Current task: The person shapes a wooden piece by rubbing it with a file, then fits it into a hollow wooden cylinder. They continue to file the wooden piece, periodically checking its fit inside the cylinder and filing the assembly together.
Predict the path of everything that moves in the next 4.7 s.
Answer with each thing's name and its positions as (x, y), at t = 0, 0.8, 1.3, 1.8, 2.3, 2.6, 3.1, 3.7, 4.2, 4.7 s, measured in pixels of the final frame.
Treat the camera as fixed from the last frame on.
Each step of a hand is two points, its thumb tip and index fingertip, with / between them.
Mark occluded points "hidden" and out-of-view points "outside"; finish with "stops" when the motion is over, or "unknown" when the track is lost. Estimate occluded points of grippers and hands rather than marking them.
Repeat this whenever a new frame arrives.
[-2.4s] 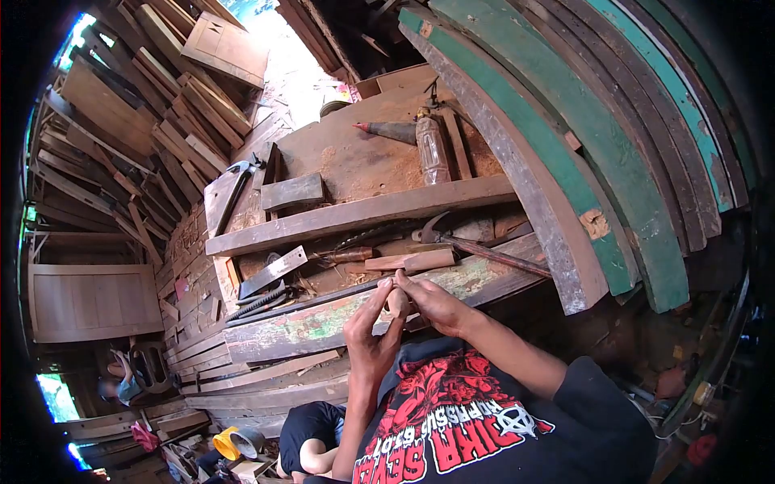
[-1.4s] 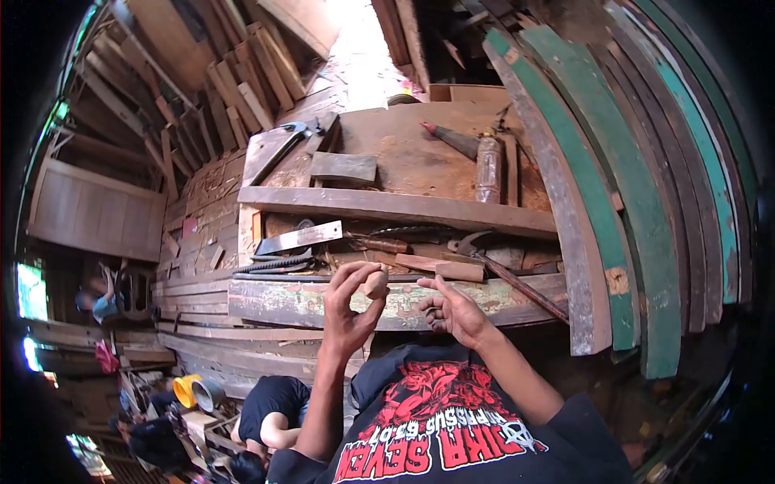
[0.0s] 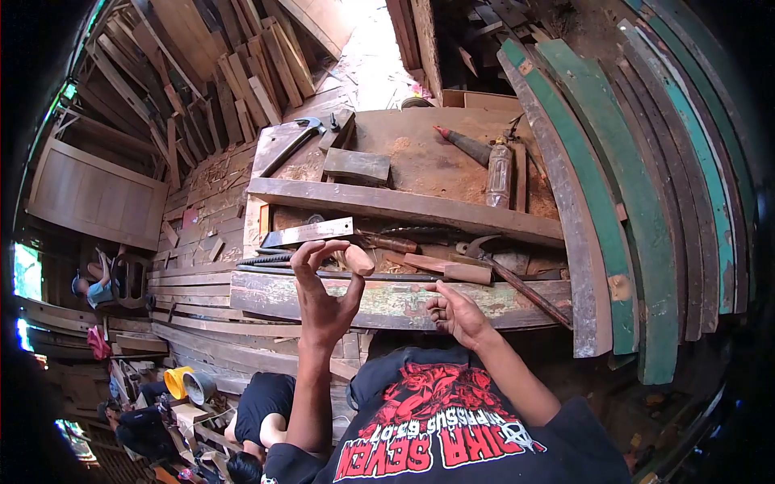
tapered rounded wooden piece: (358, 260) (357, 257) (349, 260) (378, 277) (394, 277) (395, 271) (398, 272) (380, 278) (371, 282) (359, 286)
left hand: (357, 268)/(324, 239) (359, 273)/(328, 239) (355, 275)/(321, 240) (380, 295)/(345, 255) (354, 276)/(351, 252) (340, 268)/(349, 253) (350, 273)/(357, 268) (334, 277)/(346, 277) (331, 281)/(342, 279) (324, 294)/(335, 292)
right hand: (442, 282)/(423, 289) (447, 284)/(428, 289) (451, 282)/(433, 287) (414, 304)/(431, 258) (423, 295)/(415, 274) (435, 277)/(420, 269) (441, 264)/(434, 257) (427, 270)/(419, 271) (425, 276)/(412, 276) (418, 278)/(397, 278)

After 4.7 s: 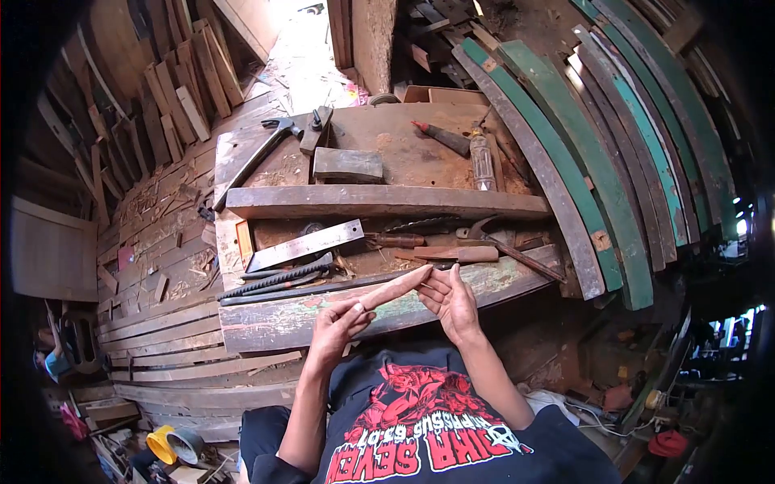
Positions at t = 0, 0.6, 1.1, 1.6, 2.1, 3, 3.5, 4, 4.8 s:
tapered rounded wooden piece: (395, 288) (384, 295) (363, 304) (368, 302) (361, 317) (311, 345) (306, 334) (314, 347) (319, 341)
left hand: (358, 306)/(365, 301) (378, 336)/(379, 328) (329, 305)/(328, 290) (339, 309)/(350, 303) (358, 321)/(367, 330) (252, 313)/(268, 325) (268, 321)/(269, 314) (316, 361)/(314, 346) (320, 350)/(322, 349)
right hand: (459, 265)/(428, 270) (381, 296)/(380, 284) (365, 322)/(364, 294) (389, 295)/(388, 278) (362, 312)/(356, 299) (329, 348)/(330, 345) (332, 326)/(334, 343) (330, 290)/(336, 285) (387, 240)/(389, 237)

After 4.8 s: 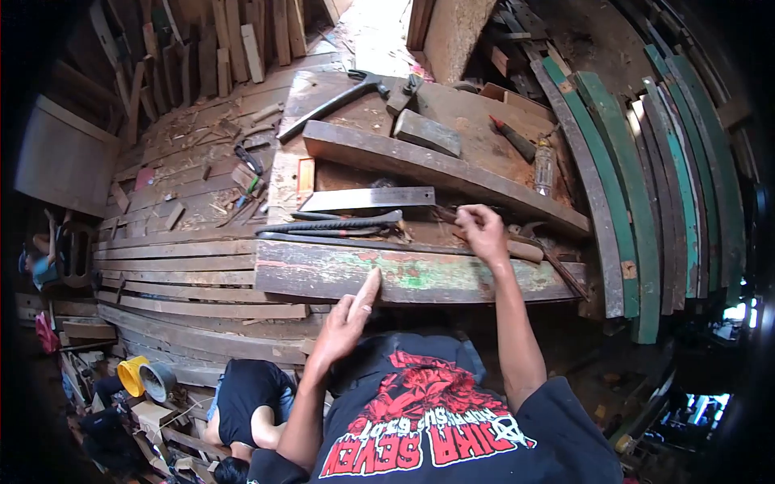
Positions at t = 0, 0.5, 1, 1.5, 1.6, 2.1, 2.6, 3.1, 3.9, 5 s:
tapered rounded wooden piece: (364, 298) (387, 290) (396, 272) (399, 260) (401, 261) (407, 266) hidden hidden (394, 271) (394, 271)
flat wooden sanding stick: (501, 246) (495, 239) (484, 225) (445, 220) (443, 218) (451, 225) (413, 246) (387, 259) (442, 268) (530, 296)
rolled brown sandpaper sleeve: (526, 252) (519, 246) (512, 249) (456, 277) (455, 277) (463, 282) (426, 297) (438, 292) (474, 279) (513, 259)
left hand: (365, 306)/(363, 307) (395, 306)/(394, 306) (393, 289)/(387, 272) (398, 278)/(390, 257) (399, 280)/(391, 257) (406, 281)/(402, 255) (415, 252)/(401, 233) (371, 249)/(375, 241) (437, 268)/(439, 259) (533, 265)/(516, 250)
right hand: (460, 213)/(459, 212) (514, 251)/(522, 228) (503, 244)/(504, 242) (473, 251)/(442, 263) (473, 252)/(441, 265) (481, 259)/(444, 266) (423, 295)/(410, 298) (427, 309)/(426, 292) (479, 290)/(466, 274) (533, 249)/(509, 240)

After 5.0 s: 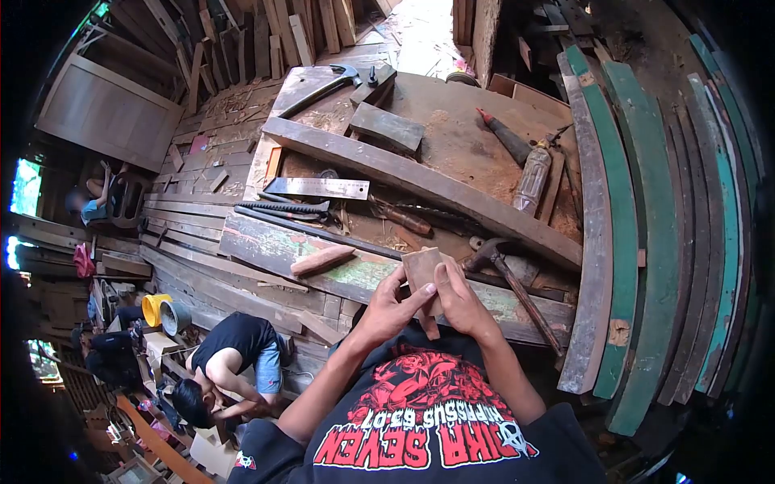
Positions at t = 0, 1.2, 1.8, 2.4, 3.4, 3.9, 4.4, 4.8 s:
rolled brown sandpaper sleeve: (423, 275) (434, 279) (432, 280) (396, 271) (404, 279) (408, 274) (397, 280) (402, 276)
left hand: (433, 287)/(429, 264) (440, 304)/(419, 252) (430, 294)/(417, 264) (397, 279)/(388, 270) (400, 281)/(404, 267) (391, 279)/(400, 261) (393, 274)/(394, 265) (401, 275)/(398, 268)
right hand: (439, 268)/(432, 252) (432, 279)/(446, 257) (453, 264)/(423, 263) (410, 283)/(402, 296) (417, 299)/(409, 312) (423, 295)/(410, 306) (416, 302)/(413, 287) (411, 300)/(409, 297)

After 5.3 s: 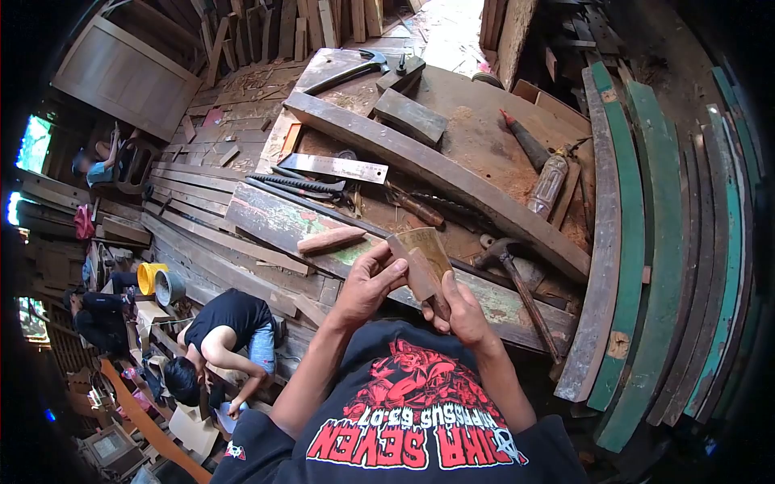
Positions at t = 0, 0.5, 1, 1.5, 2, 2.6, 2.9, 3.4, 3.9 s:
flat wooden sanding stick: (427, 281) (443, 318) (434, 306) (424, 293) (410, 281) (381, 259) (364, 254) (334, 252) hidden
rolled brown sandpaper sleeve: (423, 261) (422, 263) (418, 262) (413, 270) (403, 269) (370, 255) (350, 250) (324, 246) (304, 237)
left hand: (402, 262)/(409, 242) (410, 262)/(416, 245) (406, 261)/(411, 246) (403, 267)/(415, 250) (395, 263)/(407, 238) (357, 245)/(356, 225) (331, 250)/(345, 215) (319, 243)/(327, 220) (304, 234)/(306, 218)
right hand: (449, 271)/(419, 291) (428, 289)/(432, 265) (425, 282)/(418, 273) (447, 274)/(404, 293) (428, 278)/(398, 298) (400, 258)/(366, 276) (386, 256)/(351, 270) (348, 256)/(322, 269) (312, 248)/(310, 261)

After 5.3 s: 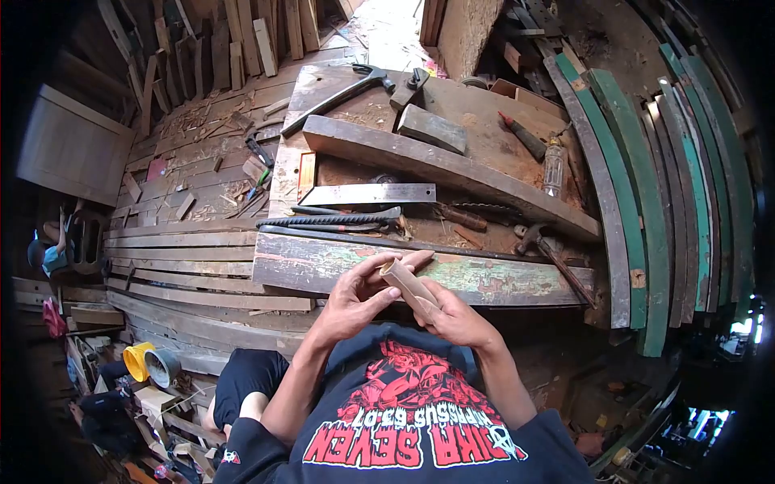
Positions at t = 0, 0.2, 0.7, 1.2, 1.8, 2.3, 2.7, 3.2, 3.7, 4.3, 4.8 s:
rolled brown sandpaper sleeve: (409, 288) (406, 286) (399, 274) (402, 272) (417, 259) (415, 240) (399, 257) (414, 234) (431, 241) (431, 254) (417, 258)
left hand: (397, 293)/(398, 256) (396, 286)/(398, 256) (398, 266)/(400, 248) (388, 261)/(381, 246) (395, 281)/(391, 266) (398, 278)/(392, 270) (397, 277)/(390, 269) (397, 279)/(391, 273) (395, 273)/(391, 258) (403, 285)/(402, 261) (408, 274)/(411, 258)
right hand: (413, 300)/(402, 288) (411, 301)/(398, 283) (414, 290)/(395, 296) (414, 287)/(400, 284) (420, 280)/(422, 260) (421, 264)/(419, 244) (407, 278)/(406, 257) (420, 257)/(417, 233) (438, 258)/(439, 239) (433, 273)/(444, 252) (420, 275)/(430, 244)

